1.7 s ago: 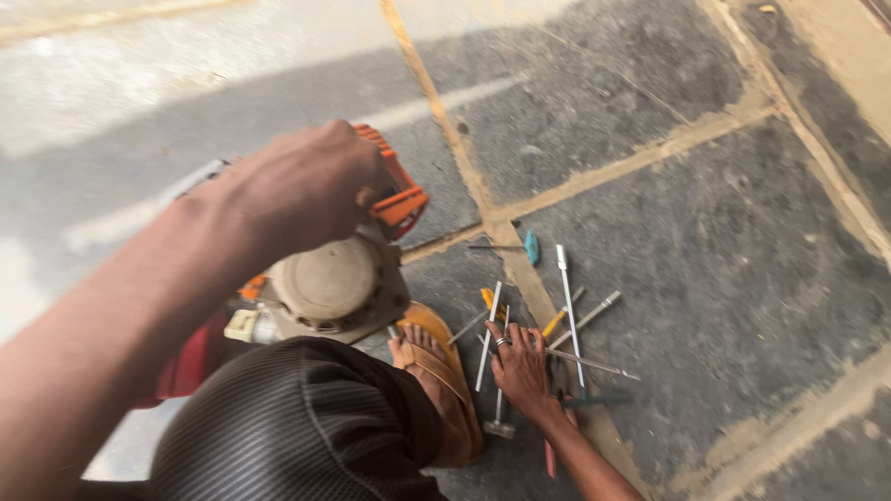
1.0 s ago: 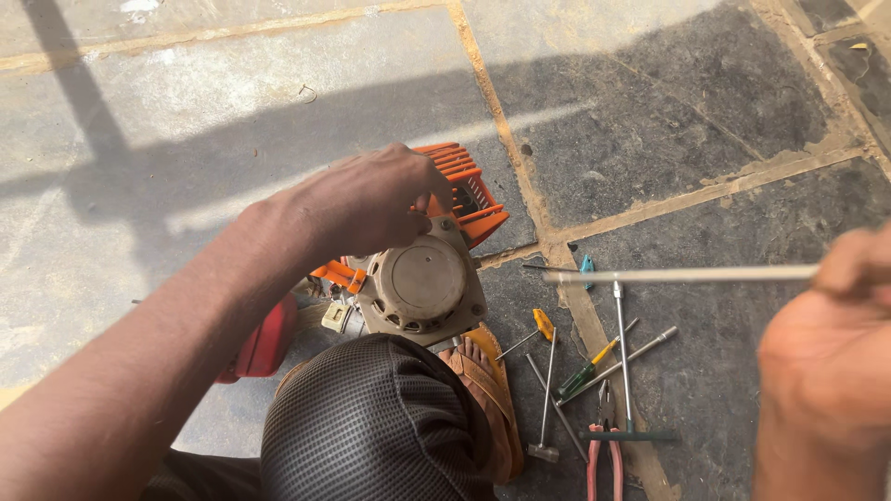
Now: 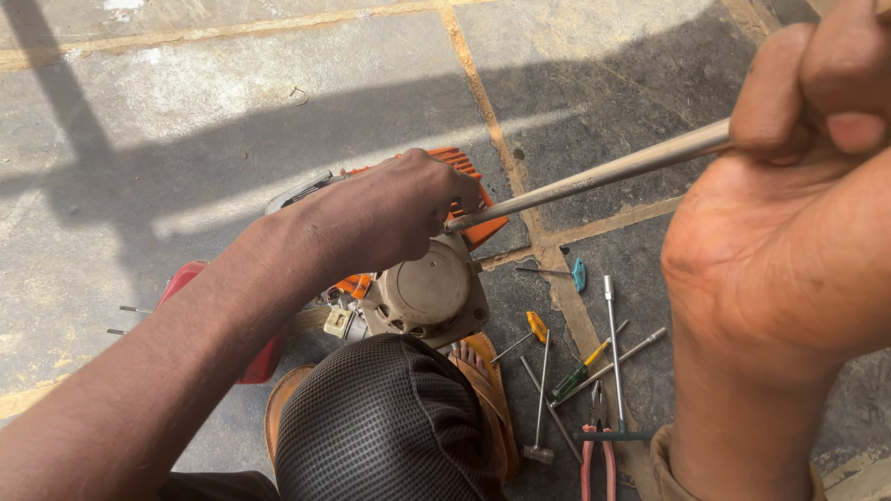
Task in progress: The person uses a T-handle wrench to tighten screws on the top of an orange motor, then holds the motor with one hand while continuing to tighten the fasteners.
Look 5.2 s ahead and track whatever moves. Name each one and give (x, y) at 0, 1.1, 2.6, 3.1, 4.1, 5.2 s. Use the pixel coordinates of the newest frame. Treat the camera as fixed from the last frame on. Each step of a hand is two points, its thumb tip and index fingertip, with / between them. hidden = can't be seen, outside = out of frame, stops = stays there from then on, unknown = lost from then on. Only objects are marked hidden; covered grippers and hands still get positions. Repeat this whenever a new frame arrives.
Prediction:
steel T-handle socket wrench: (654, 156) (558, 109) (603, 8) outside outside (594, 6)
orange and grey motor: (411, 253) (429, 262) (403, 275) (402, 270) (399, 265) (402, 280)
left hand: (424, 220)/(471, 208) (472, 217)/(469, 219) (497, 225)/(455, 218) (511, 209)/(526, 184) (499, 205)/(515, 190) (467, 223)/(504, 202)
right hand: outside/(819, 91) outside/(744, 17) outside/(566, 10) (519, 73)/(549, 35) (519, 84)/outside (546, 133)/(522, 87)

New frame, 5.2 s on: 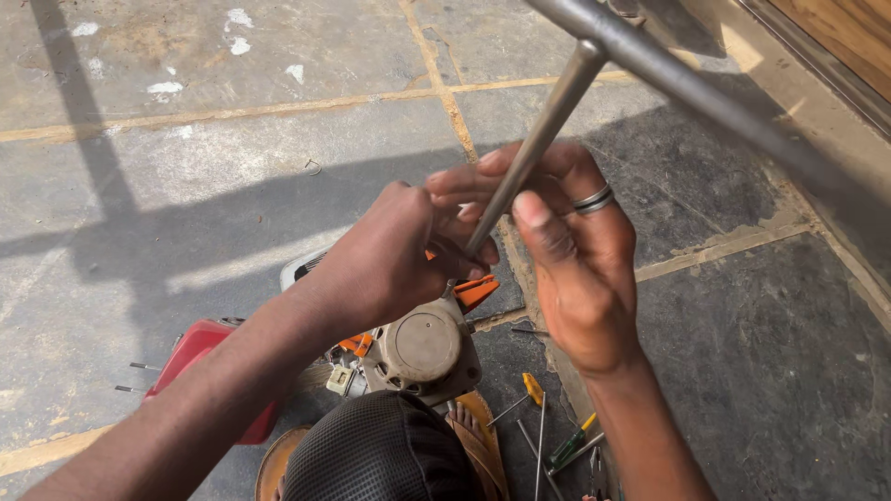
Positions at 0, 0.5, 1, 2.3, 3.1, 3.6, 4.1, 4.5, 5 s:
steel T-handle socket wrench: (550, 118) (579, 141) (593, 119) (537, 107) (676, 255) (702, 230) (749, 322) (733, 353) (718, 350)
left hand: (461, 270)/(492, 253) (517, 285)/(538, 202) (481, 270)/(449, 258) (474, 271)/(506, 262) (434, 286)/(475, 269) (426, 291)/(450, 290) (432, 266)/(445, 265) (441, 276)/(461, 275) (455, 262)/(466, 267)
right hand: (519, 204)/(501, 170) (499, 206)/(546, 153) (487, 202)/(505, 180) (488, 199)/(492, 166) (534, 223)/(527, 237) (582, 209)/(553, 243) (663, 279)/(623, 315) (614, 308)/(582, 338) (564, 314)/(547, 341)

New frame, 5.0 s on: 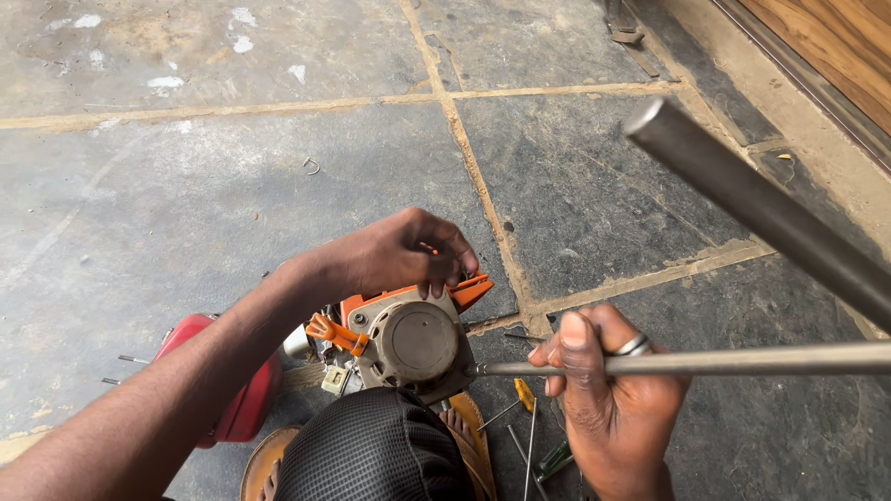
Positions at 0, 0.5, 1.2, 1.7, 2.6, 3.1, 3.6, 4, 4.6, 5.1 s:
steel T-handle socket wrench: (724, 362) (707, 326) (699, 383) (691, 387) (677, 389) (691, 344) (738, 404) (642, 352) (860, 388) (716, 333)
orange and grey motor: (401, 317) (398, 312) (396, 308) (392, 311) (388, 314) (383, 318) (364, 294) (333, 293) (358, 293) (379, 293)
left hand: (459, 266)/(469, 272) (486, 230)/(470, 245) (483, 257)/(465, 276) (486, 261)/(467, 276) (487, 261)/(468, 271) (482, 281)/(449, 302) (449, 312)/(430, 298) (480, 338)/(474, 318) (470, 337)/(461, 309) (459, 331)/(449, 306)
right hand: (571, 322)/(552, 349) (537, 314)/(535, 341) (539, 343)/(537, 353) (531, 342)/(532, 357) (525, 347)/(531, 364) (492, 332)/(506, 348) (764, 201)/(704, 159) (812, 197)/(716, 156) (807, 188)/(689, 152) (751, 274)/(634, 253)

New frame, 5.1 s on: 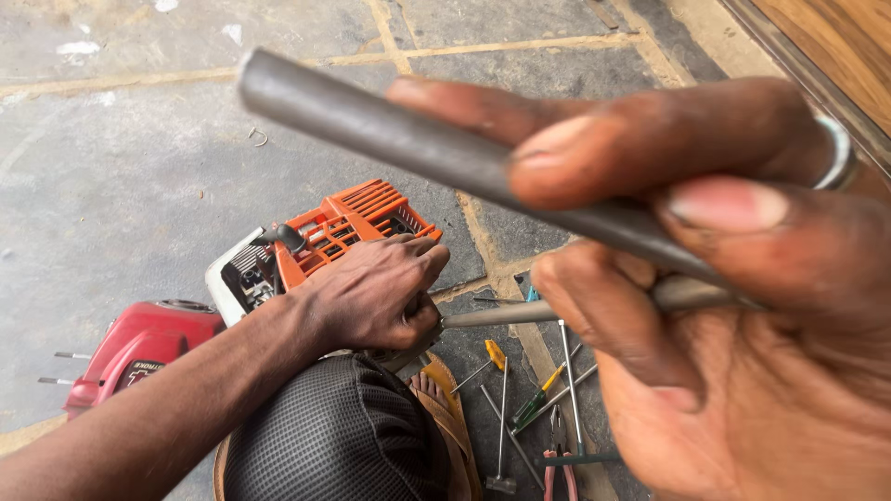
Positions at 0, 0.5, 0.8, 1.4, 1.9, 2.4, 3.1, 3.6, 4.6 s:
steel T-handle socket wrench: (668, 292) (682, 308) (669, 301) (520, 251) (560, 314) (593, 219) (499, 249) (503, 271) (560, 395)
orange and grey motor: (334, 271) (332, 275) (330, 283) (320, 285) (338, 296) (333, 294) (340, 307) stops
left hand: (422, 309)/(411, 282) (424, 309)/(413, 284) (411, 309)/(406, 289) (413, 321)/(417, 293) (427, 314)/(422, 267) (423, 280)/(370, 254) (422, 274)/(386, 269) (419, 291)/(385, 285) (417, 303)/(389, 286)
right hand: (708, 218)/(578, 203) (665, 196)/(597, 173) (667, 192)/(599, 171) (719, 143)/(643, 126) outside/(607, 13) (572, 162)/(552, 90) (526, 9)/(572, 4) (522, 99)/(549, 86) unknown

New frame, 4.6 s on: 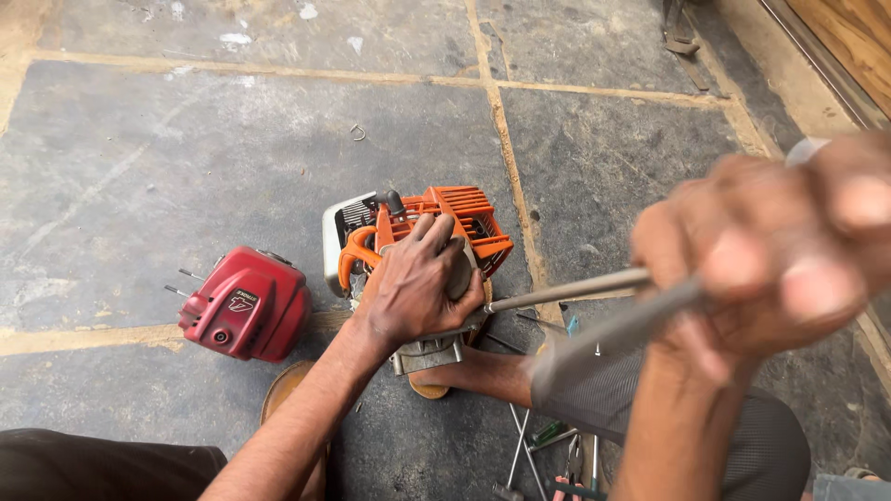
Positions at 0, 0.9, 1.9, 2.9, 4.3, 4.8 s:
steel T-handle socket wrench: (620, 280) (644, 216) (609, 266) (641, 180) (639, 189) (590, 231)
right hand: outside/(649, 152) (883, 213)/(681, 100) (815, 177)/(566, 215) (820, 172)/(622, 133) (757, 146)/(626, 171) (632, 127)/(623, 210)

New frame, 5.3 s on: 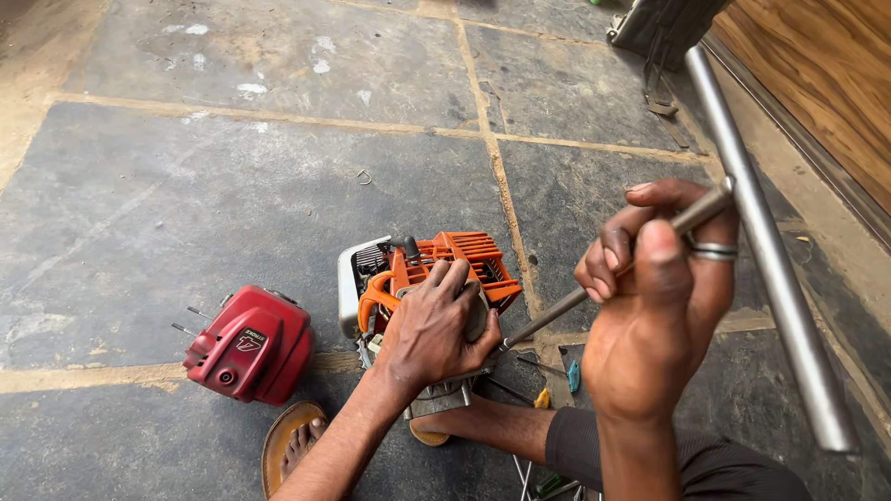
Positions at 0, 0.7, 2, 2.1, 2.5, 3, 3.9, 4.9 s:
steel T-handle socket wrench: (654, 239) (645, 276) (656, 302) (671, 278) (659, 292) (676, 308) (666, 287) (665, 255)
left hand: (495, 316)/(473, 293) (496, 317)/(473, 290) (494, 317)/(471, 289) (492, 317)/(471, 289) (492, 317)/(470, 288) (494, 318)/(471, 291) (499, 313)/(475, 293) (492, 316)/(459, 306)
right hand: (686, 253)/(621, 229) (605, 277)/(632, 226) (818, 230)/(687, 332) (774, 221)/(654, 315) (836, 337)/(623, 296) (751, 282)/(674, 213) (798, 204)/(666, 290) (740, 186)/(649, 206)

